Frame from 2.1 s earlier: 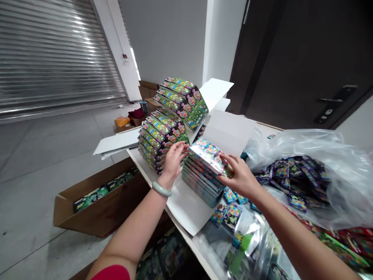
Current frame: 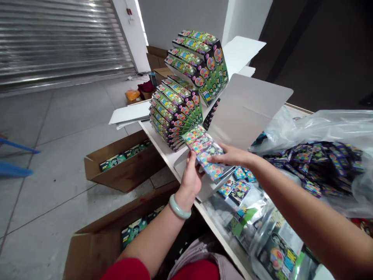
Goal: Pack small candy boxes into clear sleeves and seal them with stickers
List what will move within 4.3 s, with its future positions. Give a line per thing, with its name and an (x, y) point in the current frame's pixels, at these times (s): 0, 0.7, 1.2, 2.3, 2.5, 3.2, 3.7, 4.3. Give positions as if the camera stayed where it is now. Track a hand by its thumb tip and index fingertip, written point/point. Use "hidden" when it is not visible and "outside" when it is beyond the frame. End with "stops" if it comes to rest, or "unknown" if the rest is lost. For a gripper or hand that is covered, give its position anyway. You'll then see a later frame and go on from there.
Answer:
filled candy sleeve with printed card: (205, 152) (189, 157) (184, 163) (186, 179) (192, 181) stops
stack of filled candy sleeves: (213, 166) (206, 157) (205, 160) (203, 162) (202, 164) (203, 168) stops
display box with white lid: (219, 163) (212, 161) hidden (206, 168) stops
left hand: (193, 151)/(199, 147) (184, 169)/(185, 162) unknown
right hand: (207, 160)/(209, 147) (194, 180)/(197, 160) (196, 184)/(193, 164) (199, 184)/(197, 169) (212, 172)/(210, 159) (212, 166)/(209, 157) (210, 165)/(206, 159) (219, 152)/(220, 152)

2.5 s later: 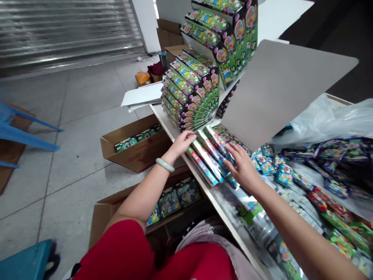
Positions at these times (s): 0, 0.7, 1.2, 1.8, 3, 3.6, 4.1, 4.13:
stack of filled candy sleeves: (214, 152) (216, 156) (215, 155) (217, 155) (218, 155) (216, 157) stops
left hand: (197, 138)/(196, 135) (205, 135)/(203, 133) (201, 137)/(203, 134) (220, 149)/(222, 148) (219, 150)/(218, 148) (218, 150)/(216, 149) stops
right hand: (225, 160)/(224, 147) (225, 154)/(222, 145) (223, 153)/(219, 147) (234, 140)/(234, 141) unknown

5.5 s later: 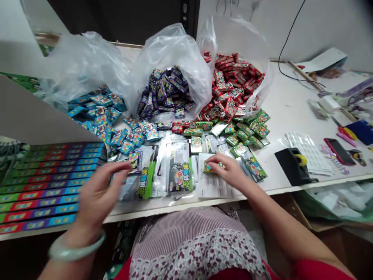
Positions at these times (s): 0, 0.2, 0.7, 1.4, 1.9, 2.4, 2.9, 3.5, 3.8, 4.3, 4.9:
white sticker sheet: (216, 177) (216, 177) (217, 178) (215, 170) (218, 162) (218, 161) (219, 164) (220, 167) (219, 169) (219, 170) (221, 172)
left hand: (145, 174)/(149, 169) (194, 167)/(194, 164) (203, 167)/(200, 165) (207, 156)/(206, 153) (209, 149)/(209, 148) (212, 145)/(209, 147) (212, 148)/(211, 149) (214, 152)/(213, 151) (215, 152)/(214, 155) (215, 155)/(214, 155) (216, 156)/(213, 157)
right hand: (208, 166)/(205, 167) (231, 163)/(228, 162) (225, 186)/(221, 169) (231, 159)/(230, 155) (233, 149)/(231, 148) (232, 145)/(233, 150) (232, 149)/(233, 152) (228, 154)/(229, 155) (226, 156)/(228, 158) (224, 157)/(227, 158) (224, 159)/(223, 155)

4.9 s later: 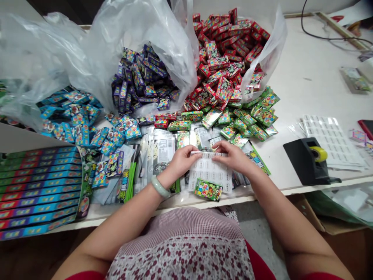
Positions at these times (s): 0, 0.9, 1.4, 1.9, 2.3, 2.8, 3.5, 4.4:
white sticker sheet: (210, 172) (210, 175) (211, 175) (211, 175) (211, 175) (213, 173) (211, 176) (206, 183)
small green candy box: (209, 190) (209, 190) (209, 190) (209, 190) (209, 190) (203, 194) (212, 170) hidden
clear sleeve with black and green card: (166, 157) (166, 157) (166, 157) (166, 157) (166, 157) (166, 157) (166, 157) (157, 176)
left hand: (201, 156)/(199, 157) (200, 155)/(197, 157) (200, 156)/(202, 151) (199, 155)/(199, 157) (200, 157)/(199, 158) (198, 155)/(197, 158) (199, 156)/(199, 157) (138, 170)/(137, 160)
right hand: (213, 158)/(213, 152) (215, 159)/(216, 160) (214, 160)/(216, 161) (214, 160)/(216, 160) (214, 159)/(216, 161) (207, 200)/(203, 187) (218, 165)/(213, 163) (152, 164)/(149, 141)

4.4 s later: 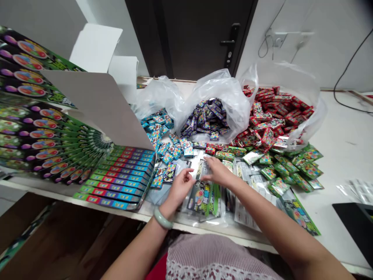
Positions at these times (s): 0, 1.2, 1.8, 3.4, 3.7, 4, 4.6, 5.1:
clear sleeve with black and green card: (204, 191) (220, 179) (218, 173) (207, 185) (212, 190) (220, 204) (222, 218) (223, 217)
left hand: (195, 180)/(195, 172) (210, 178)/(208, 167) (207, 179)/(213, 168) (204, 172)/(204, 166) (207, 175)/(206, 169) (213, 184)/(213, 177) (215, 196)/(214, 181) (213, 184)/(214, 177)
right hand: (203, 178)/(204, 159) (227, 173)/(218, 169) (226, 176)/(223, 170) (218, 186)/(223, 186) unknown

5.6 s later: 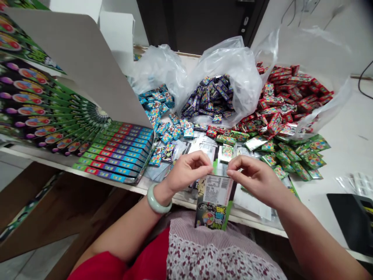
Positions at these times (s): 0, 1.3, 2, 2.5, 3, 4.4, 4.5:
clear sleeve with black and green card: (214, 201) (223, 192) (223, 193) (222, 197) (218, 195) (196, 160) (196, 161)
left hand: (213, 168)/(212, 171) (213, 167)/(214, 163) (215, 168)/(215, 164) (220, 170)/(218, 169) (217, 168)/(217, 169) (180, 153)/(174, 150) (181, 155)/(174, 148)
right hand: (229, 172)/(231, 176) (271, 181)/(268, 177) (276, 183)/(274, 184) (236, 165)/(237, 171) (223, 164)/(226, 168) (257, 145)/(251, 139) (257, 147)/(252, 142)

